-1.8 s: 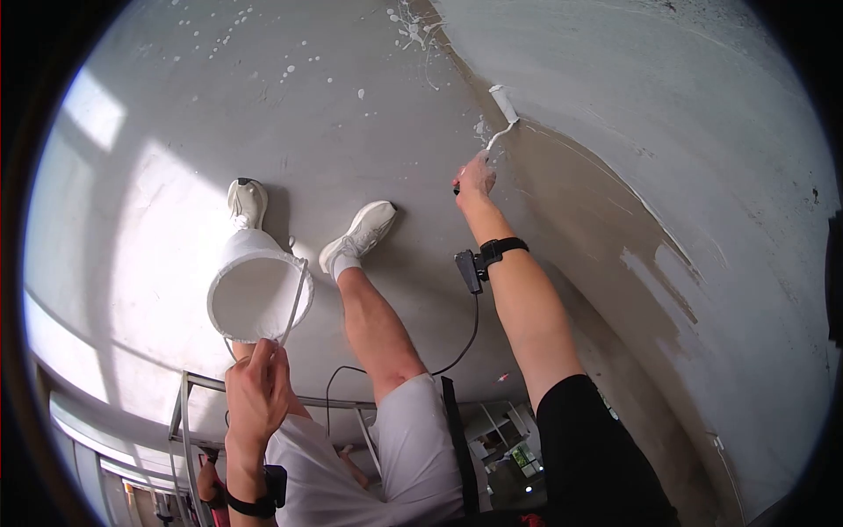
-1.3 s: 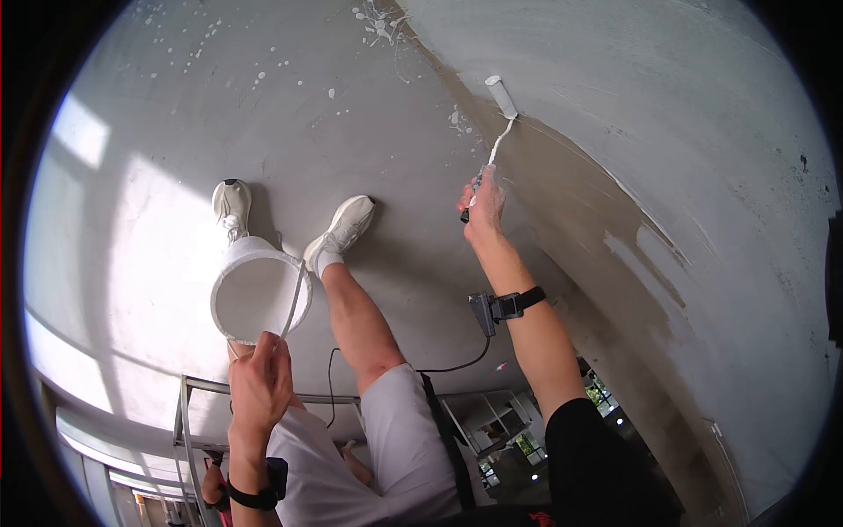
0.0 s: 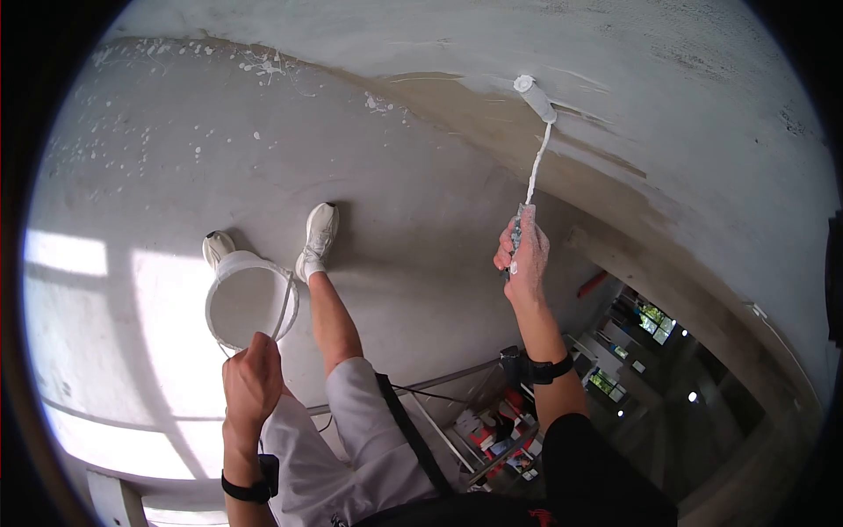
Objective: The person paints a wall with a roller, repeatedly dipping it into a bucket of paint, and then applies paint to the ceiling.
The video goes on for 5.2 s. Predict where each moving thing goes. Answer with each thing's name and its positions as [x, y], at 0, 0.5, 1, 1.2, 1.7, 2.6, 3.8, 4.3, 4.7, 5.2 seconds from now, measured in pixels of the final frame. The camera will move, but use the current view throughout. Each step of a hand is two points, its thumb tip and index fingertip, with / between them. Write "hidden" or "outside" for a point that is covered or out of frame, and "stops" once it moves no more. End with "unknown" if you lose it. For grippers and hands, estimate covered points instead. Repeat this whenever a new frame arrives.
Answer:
small paint roller: [541, 152] [621, 182] [493, 136] [486, 134] [622, 179] [394, 107] [391, 97] [454, 102] [355, 89] [446, 90]
white paint bucket: [250, 302] [251, 302] [248, 303] [247, 302] [248, 302] [223, 307] stops
left hand: [271, 348]/[266, 357] [272, 346]/[269, 356] [267, 346]/[263, 356] [266, 346]/[263, 355] [269, 345]/[264, 356] [246, 349]/[245, 358] stops
right hand: [533, 207]/[514, 230] [613, 252]/[584, 270] [483, 179]/[470, 204] [476, 177]/[462, 202] [592, 245]/[559, 262] [389, 134]/[384, 160] [385, 134]/[375, 164] [437, 156]/[417, 190] [348, 118]/[343, 144] [446, 157]/[425, 192]

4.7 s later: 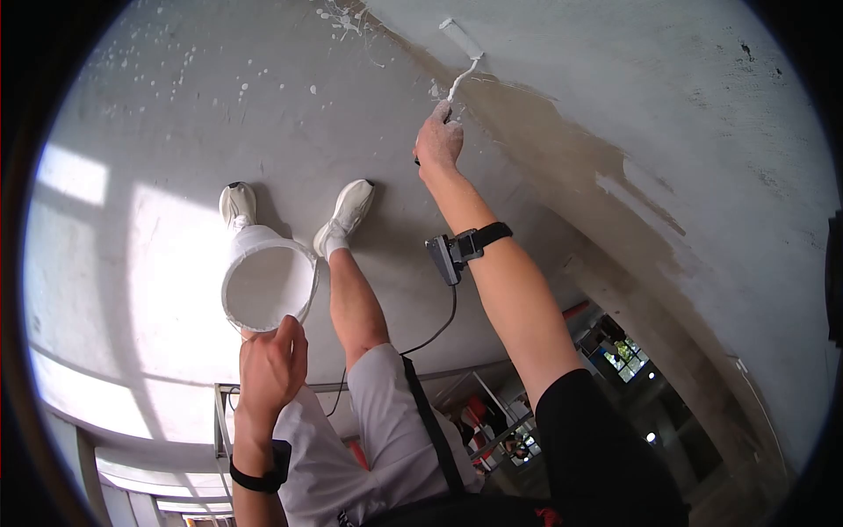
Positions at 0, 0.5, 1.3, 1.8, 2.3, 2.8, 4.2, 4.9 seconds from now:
small paint roller: [461, 78] [603, 132] [434, 82] [472, 92] [580, 143] [459, 99] [464, 109] [585, 161]
white paint bucket: [269, 282] [267, 275] [255, 261] [270, 256] [288, 254] [269, 253] [282, 246] [300, 234]
left hand: [296, 334]/[291, 341] [296, 330]/[290, 339] [283, 322]/[278, 329] [298, 317]/[294, 323] [313, 324]/[309, 331] [290, 318]/[287, 320] [304, 304]/[300, 310] [322, 305]/[317, 311]
right hand: [444, 103]/[431, 127] [584, 188]/[554, 211] [424, 100]/[410, 119] [468, 118]/[454, 138] [572, 189]/[546, 207] [450, 118]/[436, 134] [460, 130]/[450, 147] [584, 205]/[561, 225]

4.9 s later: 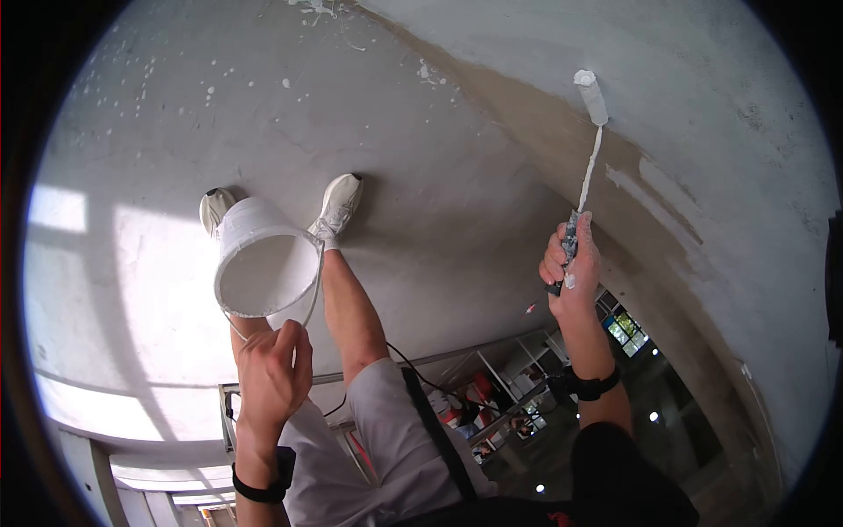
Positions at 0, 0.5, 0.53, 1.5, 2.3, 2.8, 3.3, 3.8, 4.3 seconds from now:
small paint roller: [593, 159] [454, 101] [453, 102] [637, 207] [598, 186] [646, 229] [553, 156] [616, 199] [554, 154]
white paint bucket: [267, 265] [234, 282] [233, 281] [333, 377] [380, 370] [408, 369] [398, 329] [389, 331] [370, 315]
left hand: [299, 339]/[294, 347] [262, 338]/[258, 346] [260, 339]/[256, 346] [350, 433]/[341, 442] [381, 425]/[375, 430] [412, 413]/[403, 420] [404, 387]/[396, 397] [400, 385]/[391, 396] [387, 376]/[380, 384]
right hand: [590, 212]/[563, 234] [447, 121]/[434, 140] [446, 121]/[433, 140] [605, 258]/[571, 267] [570, 223]/[545, 237] [619, 266]/[590, 274] [535, 188]/[511, 206] [597, 239]/[569, 257] [541, 179]/[521, 200]

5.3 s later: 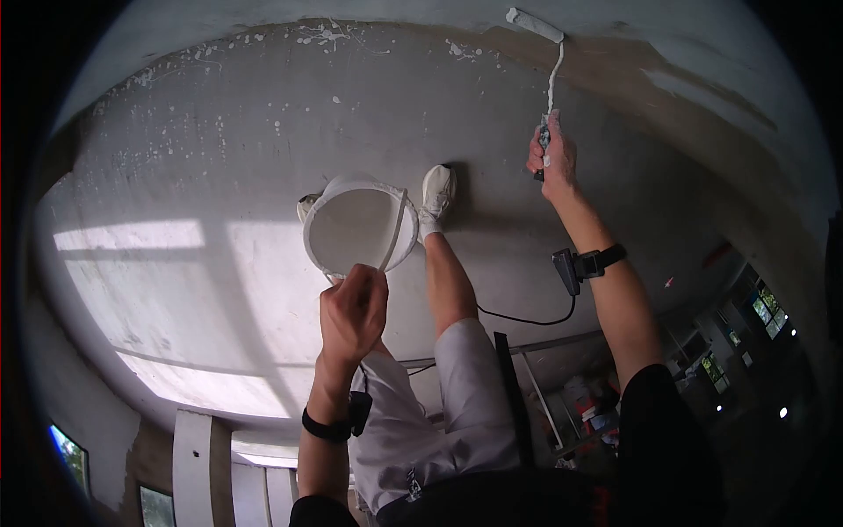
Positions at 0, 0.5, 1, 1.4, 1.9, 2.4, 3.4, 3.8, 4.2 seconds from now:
small paint roller: [553, 74] [582, 79] [508, 67] [603, 83] [501, 64] [587, 79] [456, 296] [433, 254] [435, 243]
white paint bucket: [360, 229] [370, 229] [357, 227] [369, 230] [366, 234] [385, 229] [358, 252] [393, 257] [403, 262]
left hand: [378, 276]/[376, 285] [382, 280]/[384, 281] [368, 282]/[370, 285] [376, 283]/[379, 288] [376, 283]/[378, 288] [394, 286]/[396, 291] [381, 282]/[386, 292] [413, 296]/[407, 299] [432, 309]/[432, 303]
right hand: [556, 112]/[539, 137] [590, 121]/[573, 149] [511, 94]/[500, 115] [610, 131]/[591, 164] [506, 80]/[496, 101] [597, 122]/[578, 152] [499, 356]/[514, 358] [463, 288]/[479, 282] [464, 271]/[481, 272]

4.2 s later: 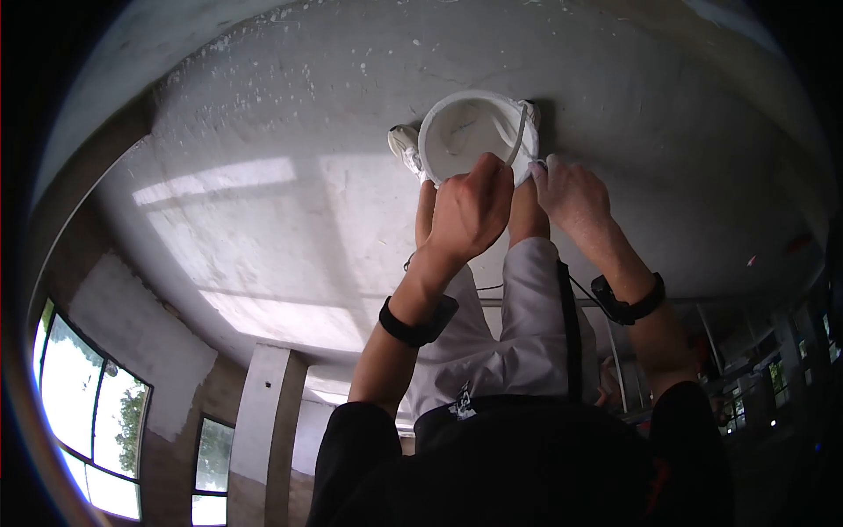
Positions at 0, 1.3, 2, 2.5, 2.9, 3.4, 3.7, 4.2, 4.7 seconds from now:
small paint roller: [511, 142] [473, 127] [483, 123] [508, 110] [520, 114] [527, 111] [541, 90] [665, 41] [679, 28]
white paint bucket: [477, 140] [446, 131] [433, 122] [427, 98] [444, 97] [446, 89] [418, 94] [413, 104] [428, 104]
left hand: [504, 183]/[504, 179] [494, 159]/[482, 161] [466, 139]/[463, 145] [456, 106]/[456, 117] [471, 100]/[467, 111] [464, 95]/[461, 106] [427, 92]/[431, 104] [408, 107]/[414, 124] [423, 110]/[426, 126]
right hand: [537, 167]/[555, 174] [511, 177]/[536, 182] [512, 161]/[537, 165] [544, 167]/[564, 177] [551, 166]/[568, 176] [567, 161]/[583, 171] [576, 148]/[593, 162] [650, 76]/[633, 92] [660, 64]/[646, 78]

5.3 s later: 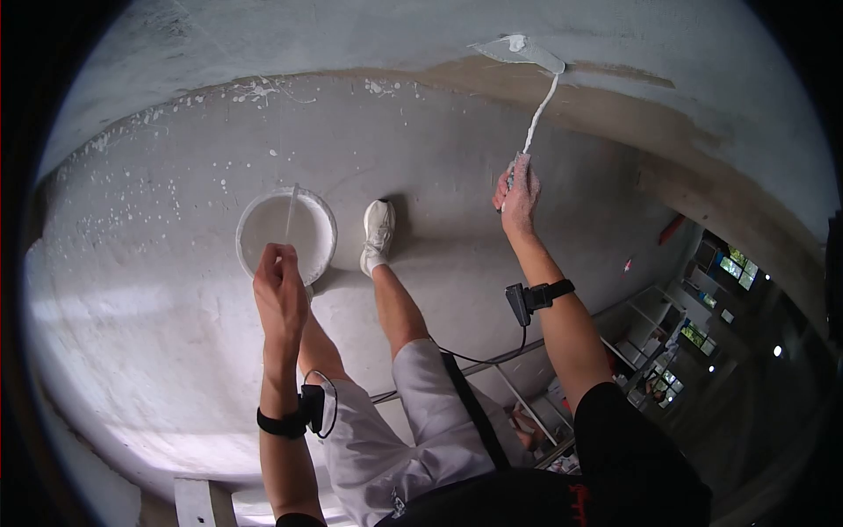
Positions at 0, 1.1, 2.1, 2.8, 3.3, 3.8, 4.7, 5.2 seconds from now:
small paint roller: [541, 109] [431, 100] [606, 121] [496, 105] [463, 106] [583, 121] [454, 105] [520, 109]
white paint bucket: [286, 237] [285, 240] [335, 240] [327, 240] [321, 238] [327, 225] [313, 238] [319, 227]
left hand: [286, 246]/[291, 259] [296, 257]/[299, 268] [358, 262]/[353, 274] [349, 267]/[344, 280] [339, 259]/[337, 270] [348, 253]/[344, 265] [335, 262]/[331, 271] [343, 250]/[339, 260]
right hand: [526, 155]/[512, 174] [430, 119]/[429, 139] [597, 176]/[574, 194] [496, 138]/[489, 161] [464, 128]/[460, 148] [579, 169]/[556, 188] [460, 122]/[458, 141] [533, 147]/[521, 169]

